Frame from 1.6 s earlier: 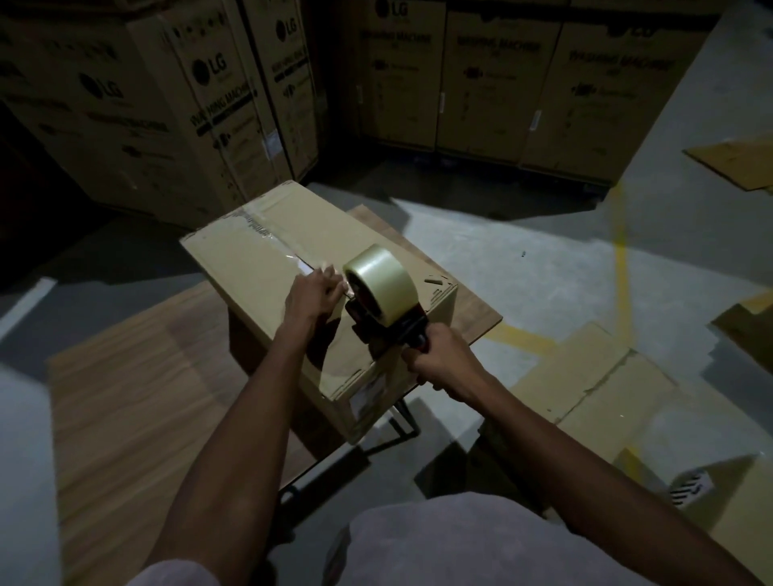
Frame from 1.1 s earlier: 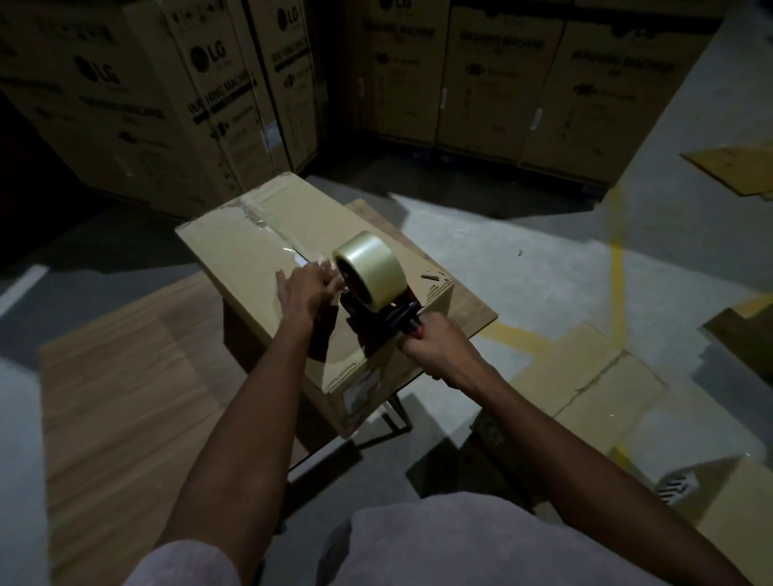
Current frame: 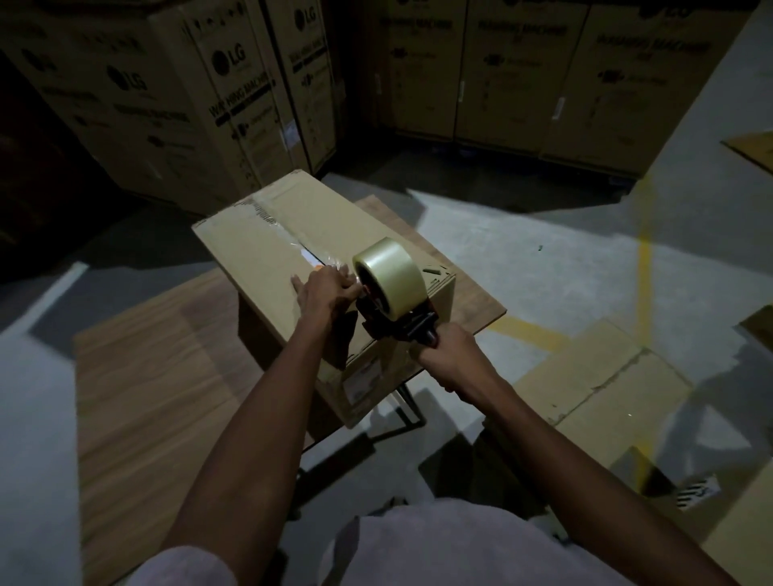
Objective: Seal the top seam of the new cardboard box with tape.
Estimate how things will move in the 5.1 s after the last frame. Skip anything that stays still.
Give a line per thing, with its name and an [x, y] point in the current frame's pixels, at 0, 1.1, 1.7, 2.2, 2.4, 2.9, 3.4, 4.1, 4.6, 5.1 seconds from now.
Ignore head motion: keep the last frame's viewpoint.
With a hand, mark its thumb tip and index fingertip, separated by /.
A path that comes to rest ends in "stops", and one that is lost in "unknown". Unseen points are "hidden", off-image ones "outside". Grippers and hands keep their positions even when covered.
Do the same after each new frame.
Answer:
red and black tape dispenser with clear tape roll: [396, 296] [406, 304] [420, 316] [428, 330] [428, 332] [432, 331] [435, 344] [456, 344] [438, 358] [430, 355]
left hand: [352, 288]/[348, 293] [352, 295]/[352, 294] [369, 290]/[363, 284] [378, 292]/[363, 311] [381, 296]/[367, 305] [377, 294]/[368, 304] [395, 306]/[386, 296] [400, 304]/[389, 300] [394, 308]/[388, 300] [378, 313]/[388, 295]
right hand: [416, 352]/[428, 357] [429, 363]/[442, 370] [442, 373]/[455, 380] [435, 391]/[443, 394] [436, 387]/[446, 397] [457, 390]/[479, 396] [451, 397]/[463, 406] [478, 414]/[495, 420] [464, 414]/[479, 420] [452, 409]/[467, 414]

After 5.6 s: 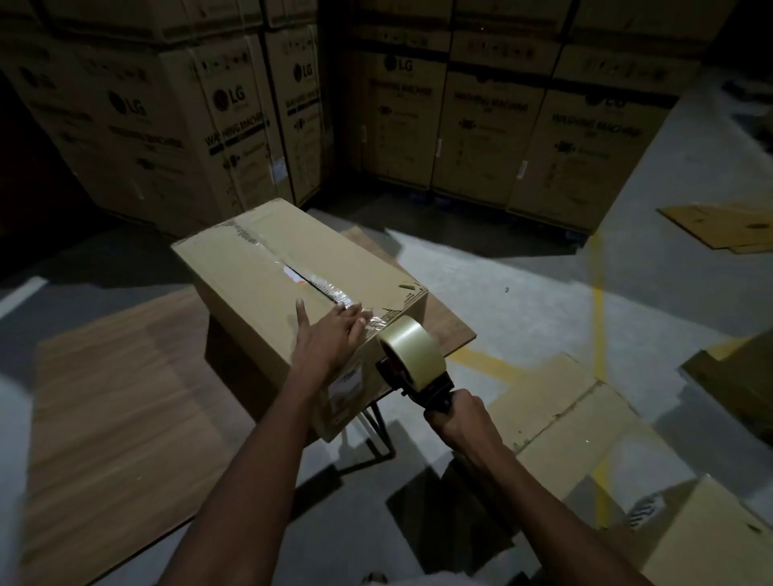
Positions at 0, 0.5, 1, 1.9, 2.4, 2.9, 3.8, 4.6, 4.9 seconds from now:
red and black tape dispenser with clear tape roll: [413, 364] [407, 358] [404, 353] [404, 349] [458, 390] [459, 351] [427, 290] [402, 300] [408, 287]
long brown cardboard box: [297, 300] [302, 302] [284, 310] [274, 314] [268, 315] [235, 339] [244, 347] [255, 347] [252, 344]
left hand: [362, 317]/[367, 307] [365, 320]/[367, 311] [360, 322]/[359, 313] [358, 321]/[356, 311] [354, 321]/[354, 315] [365, 327]/[348, 316] [384, 297]/[352, 299] [368, 283]/[357, 277] [368, 291]/[358, 274]
right hand: [436, 416]/[448, 421] [431, 407]/[443, 409] [431, 401]/[444, 401] [434, 393]/[447, 393] [482, 439]/[490, 444] [450, 400]/[457, 411] [423, 333]/[423, 329] [412, 338]/[407, 337] [394, 282]/[383, 291]

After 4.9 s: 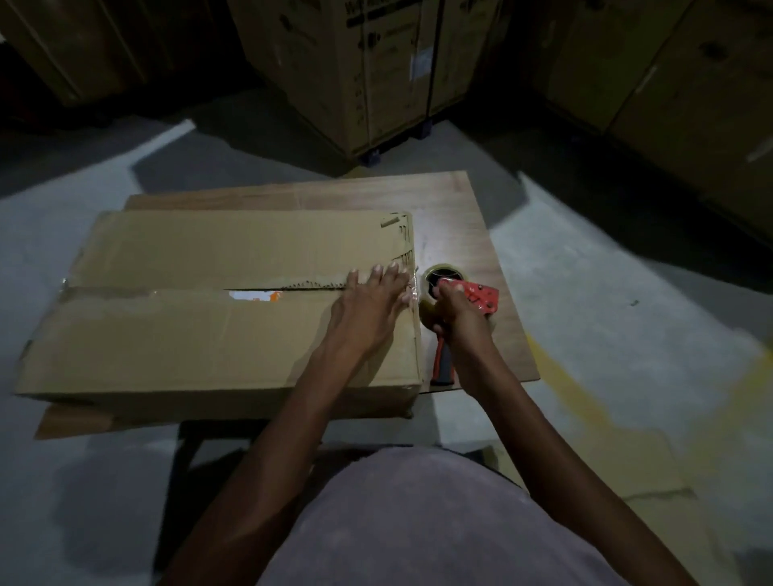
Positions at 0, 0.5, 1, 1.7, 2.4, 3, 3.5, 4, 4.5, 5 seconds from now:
long brown cardboard box: [236, 308] [212, 307] [200, 305] [214, 305] [209, 308] [182, 312] [182, 311] [189, 308] stops
left hand: [401, 291]/[403, 261] [393, 298]/[397, 263] [386, 296]/[388, 268] [361, 281]/[354, 252] [351, 280]/[338, 251] [327, 293]/[322, 260] [321, 297]/[322, 288] [340, 271]/[320, 276] [315, 277]/[314, 268] [252, 280]/[257, 271]
right hand: [444, 289]/[431, 289] [438, 252]/[389, 279] [422, 239]/[423, 281] [397, 243]/[391, 281] [379, 260]/[412, 278] [390, 257]/[405, 280] [371, 247]/[390, 290] [377, 274]/[403, 236] [344, 294]/[356, 261] [295, 297]/[310, 266]

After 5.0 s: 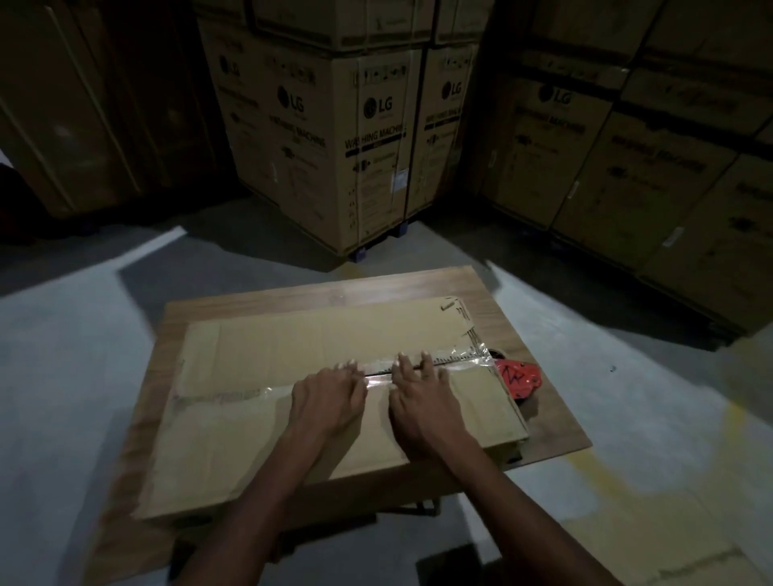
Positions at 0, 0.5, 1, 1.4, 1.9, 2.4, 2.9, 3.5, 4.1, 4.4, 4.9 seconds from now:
left hand: [362, 374]/[355, 365] [305, 382]/[305, 360] [251, 393]/[254, 378] [208, 398]/[201, 392] [203, 376]/[180, 402] [162, 378]/[169, 405] [180, 407]/[180, 382] [184, 416]/[199, 370] [237, 411]/[247, 368] [298, 414]/[307, 368] [449, 371]/[451, 350]
right hand: [394, 386]/[397, 357] [357, 391]/[365, 358] [273, 403]/[283, 368] [275, 400]/[283, 365] [217, 419]/[243, 373] [178, 416]/[209, 366] [179, 415]/[207, 366] [303, 390]/[307, 361] [355, 378]/[362, 356] [355, 380]/[370, 360] [521, 363]/[508, 351]

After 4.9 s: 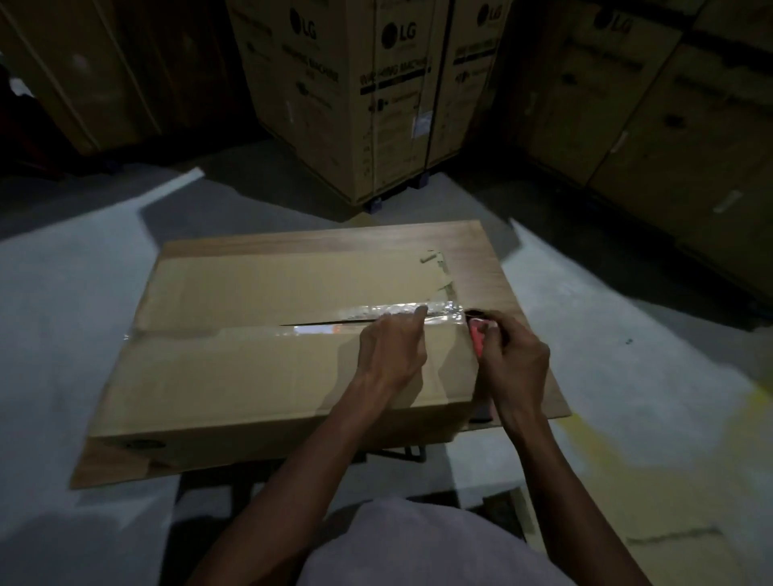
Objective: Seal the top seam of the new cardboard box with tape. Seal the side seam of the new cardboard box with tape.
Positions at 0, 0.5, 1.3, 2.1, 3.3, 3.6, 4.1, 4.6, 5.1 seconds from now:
red and black tape dispenser with clear tape roll: [481, 337] [493, 340] [549, 306] [594, 277] [532, 270] [527, 270] [499, 266] [506, 270] [499, 271]
left hand: [414, 327]/[421, 306] [488, 344]/[469, 315] [484, 329]/[480, 336] [497, 251]/[511, 318] [467, 238]/[458, 240] [468, 240]/[458, 239] [459, 247]/[450, 244] [461, 252]/[450, 250] [461, 250]/[442, 249]
right hand: [492, 325]/[481, 311] [471, 390]/[490, 390] [522, 360]/[532, 370] [541, 335]/[549, 328] [506, 333]/[509, 333] [496, 329]/[499, 333] [476, 317]/[477, 320] [481, 320]/[482, 320] [479, 322]/[480, 327]

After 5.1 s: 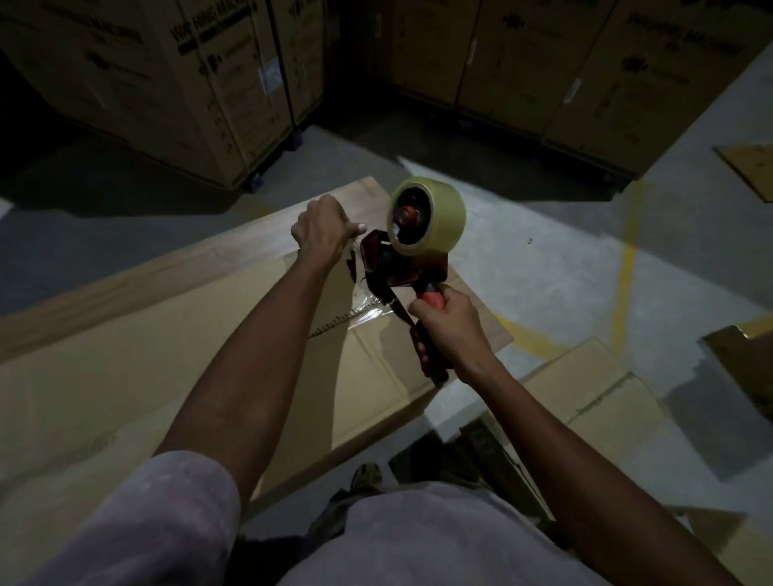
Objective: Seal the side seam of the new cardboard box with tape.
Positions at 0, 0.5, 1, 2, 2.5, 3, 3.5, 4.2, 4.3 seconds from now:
red and black tape dispenser with clear tape roll: [414, 242] [412, 245] [420, 257] [418, 258] [433, 280] [434, 276] [440, 289] [448, 296] [448, 296]
left hand: [366, 226]/[347, 231] [365, 226]/[343, 233] [354, 219]/[336, 233] [362, 240]/[357, 249] [367, 249]/[363, 254] [369, 262]/[364, 264] [374, 265]/[363, 270] [379, 278]/[373, 277] [377, 279]/[370, 276]
right hand: [412, 304]/[415, 308] [419, 307]/[427, 312] [421, 318]/[426, 324] [419, 319]/[427, 320] [432, 345]/[437, 347] [431, 341]/[437, 344] [446, 358]/[451, 360] [447, 364]/[453, 369] [448, 363]/[455, 368]

